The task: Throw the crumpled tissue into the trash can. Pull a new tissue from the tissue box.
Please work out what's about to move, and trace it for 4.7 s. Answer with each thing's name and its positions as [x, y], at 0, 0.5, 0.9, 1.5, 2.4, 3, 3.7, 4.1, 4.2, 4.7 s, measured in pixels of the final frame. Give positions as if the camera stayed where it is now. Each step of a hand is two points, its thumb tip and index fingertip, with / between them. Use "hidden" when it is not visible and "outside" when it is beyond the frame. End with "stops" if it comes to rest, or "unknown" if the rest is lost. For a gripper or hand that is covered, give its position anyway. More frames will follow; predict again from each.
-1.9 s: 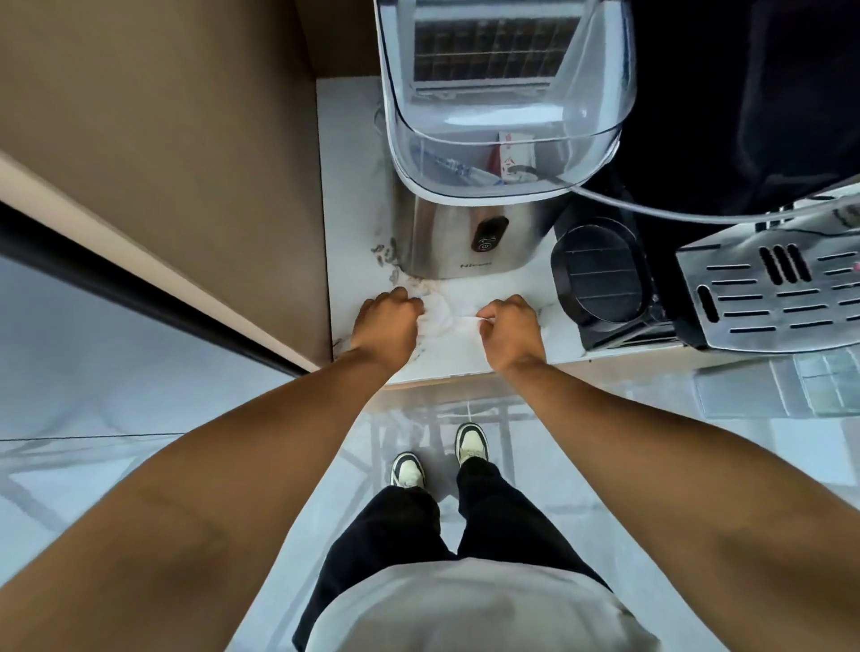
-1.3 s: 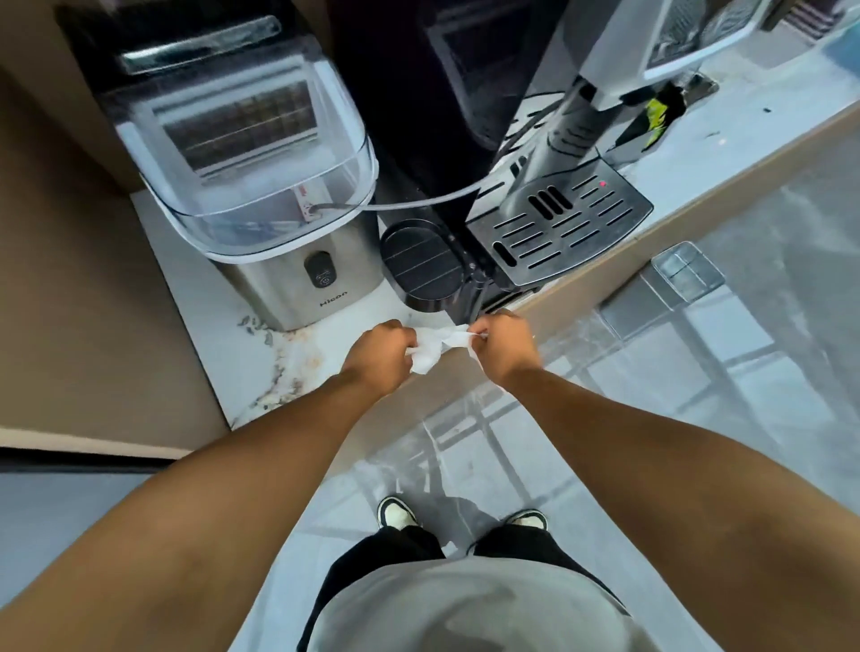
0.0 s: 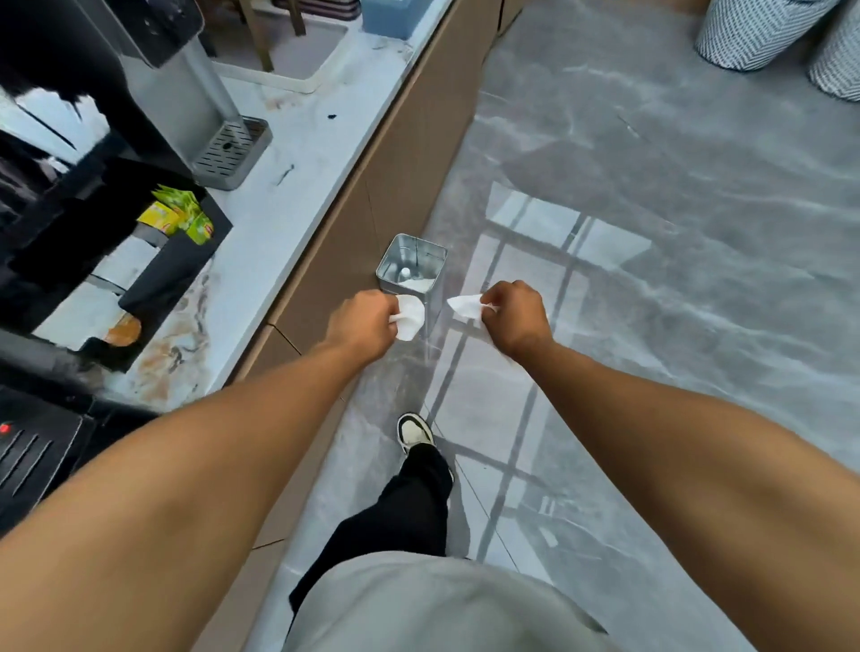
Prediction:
crumpled white tissue: [411, 316] [418, 229] [403, 206] [408, 227] [413, 283] stops
left hand: [389, 325]/[391, 322] [397, 221]/[399, 220] [392, 193]/[387, 204] [402, 205]/[397, 208] [408, 273]/[405, 277] [413, 251]/[397, 259] [403, 187]/[370, 187] [385, 128]/[350, 128] [380, 110]/[343, 107] [377, 44]/[349, 32]
right hand: [495, 308]/[485, 299] [486, 206]/[478, 204] [459, 170]/[451, 175] [439, 175]/[435, 185] [418, 251]/[418, 254] [415, 247]/[408, 238] [398, 169]/[378, 158] [384, 125]/[366, 108] [379, 111]/[362, 93] [389, 37]/[383, 14]

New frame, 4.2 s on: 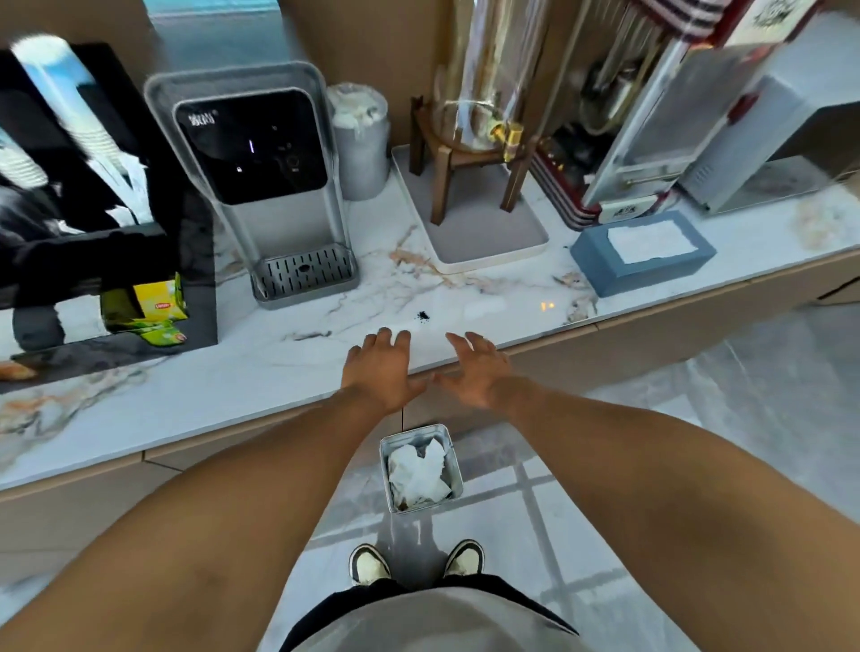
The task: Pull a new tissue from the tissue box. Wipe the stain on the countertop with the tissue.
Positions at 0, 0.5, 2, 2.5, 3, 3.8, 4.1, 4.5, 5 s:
flat white tissue: [650, 241] [650, 241] [642, 243] [632, 237] [515, 261] [412, 295] [410, 297] [402, 305] [394, 300]
left hand: [426, 378]/[403, 336] [485, 320]/[475, 280] [612, 241]/[607, 239] [598, 228]/[593, 231] [476, 261]/[474, 260] [369, 297]/[371, 297] [372, 296]/[370, 299] [352, 320]/[347, 306] [362, 318]/[348, 302]
right hand: [431, 373]/[452, 331] [512, 320]/[543, 286] [673, 233]/[677, 228] [663, 224]/[663, 232] [548, 243]/[550, 248] [440, 275]/[447, 286] [438, 282]/[444, 288] [429, 277]/[433, 273] [406, 293]/[408, 284]

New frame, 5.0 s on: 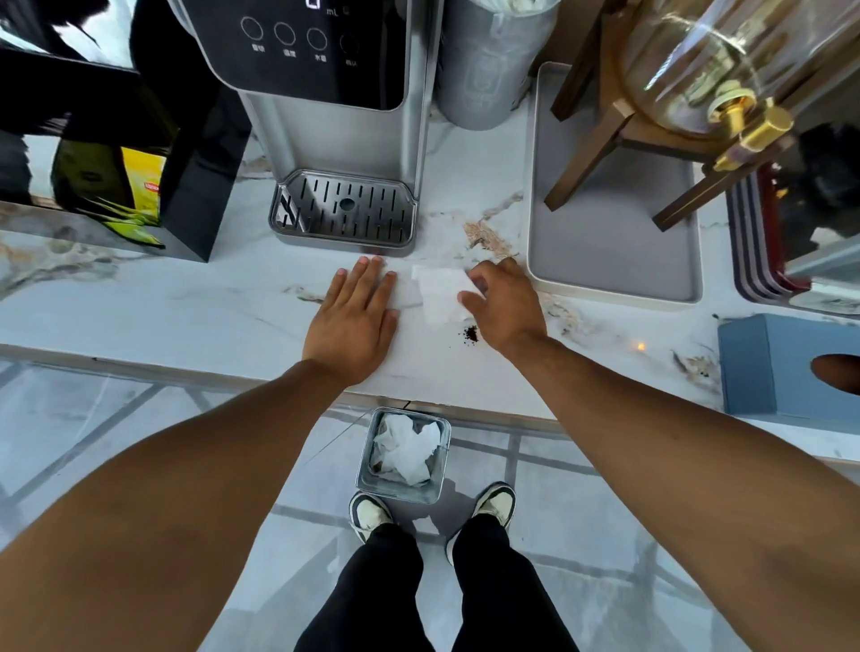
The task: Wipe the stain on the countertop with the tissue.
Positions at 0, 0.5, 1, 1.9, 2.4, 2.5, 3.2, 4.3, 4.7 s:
flat white tissue: [445, 294] [454, 280] [452, 299] [434, 378] [425, 379] [443, 336] [413, 340] [480, 320] [420, 448]
right hand: [463, 294]/[471, 282] [486, 268]/[467, 263] [470, 297]/[465, 289] [450, 377]/[446, 371] [446, 374]/[441, 366] [469, 326]/[463, 321] [437, 337]/[426, 330] [499, 329]/[490, 320] [449, 430]/[438, 425]

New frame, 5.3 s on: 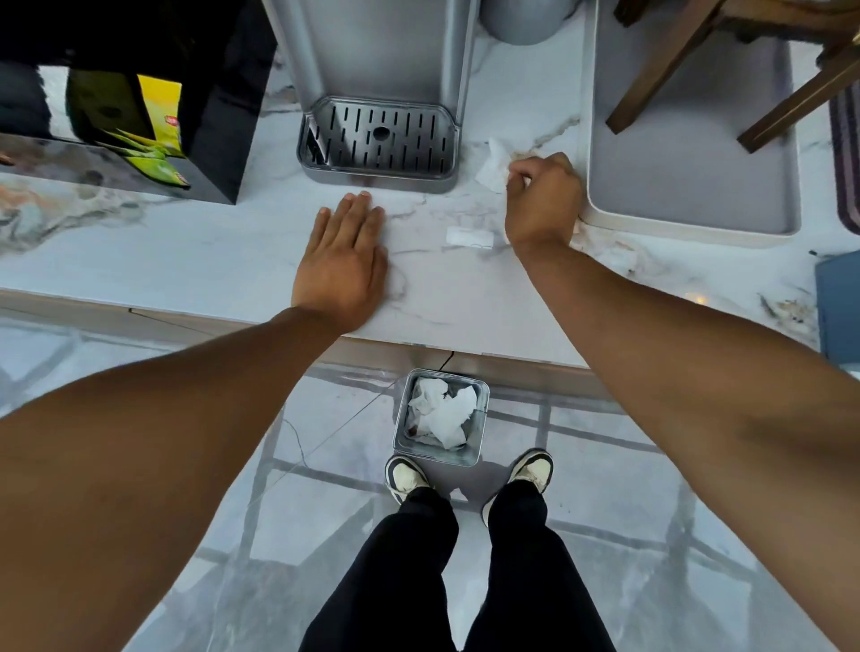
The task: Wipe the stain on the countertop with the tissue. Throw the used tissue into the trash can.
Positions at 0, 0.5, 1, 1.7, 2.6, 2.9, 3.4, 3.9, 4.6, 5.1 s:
flat white tissue: [494, 167] [405, 342] [649, 320] [447, 345] [474, 302] [502, 322] [524, 329] [558, 297] [536, 306] [477, 397]
left hand: [373, 248]/[370, 210] [375, 247]/[371, 209] [403, 257]/[399, 218] [413, 267]/[407, 226] [455, 311]/[438, 291] [476, 308]/[473, 304] [516, 309]/[519, 304] [528, 287]/[523, 278] [471, 326]/[463, 303] [423, 382]/[421, 398]
right hand: [525, 173]/[513, 165] [436, 336]/[415, 331] [689, 325]/[680, 304] [478, 364]/[456, 343] [509, 309]/[503, 290] [523, 311]/[521, 290] [552, 305]/[545, 302] [587, 305]/[578, 305] [601, 329]/[597, 309] [531, 402]/[530, 401]

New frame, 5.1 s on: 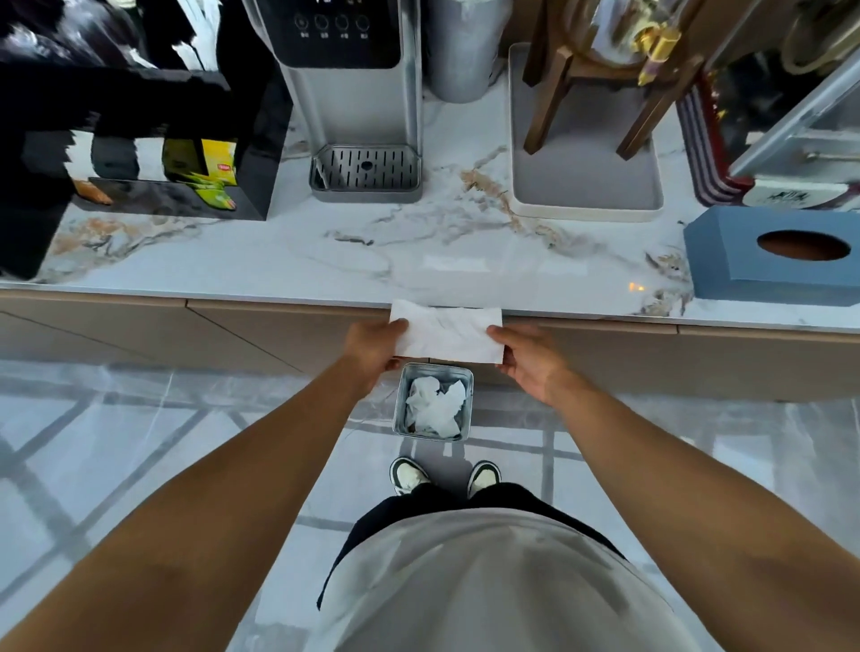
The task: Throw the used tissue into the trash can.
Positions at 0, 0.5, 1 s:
flat white tissue: [446, 332] [444, 383] [431, 405]
left hand: [407, 325]/[406, 334] [403, 383]/[400, 387] [401, 402]/[396, 409]
right hand: [485, 333]/[484, 332] [482, 384]/[485, 386] [463, 407]/[461, 409]

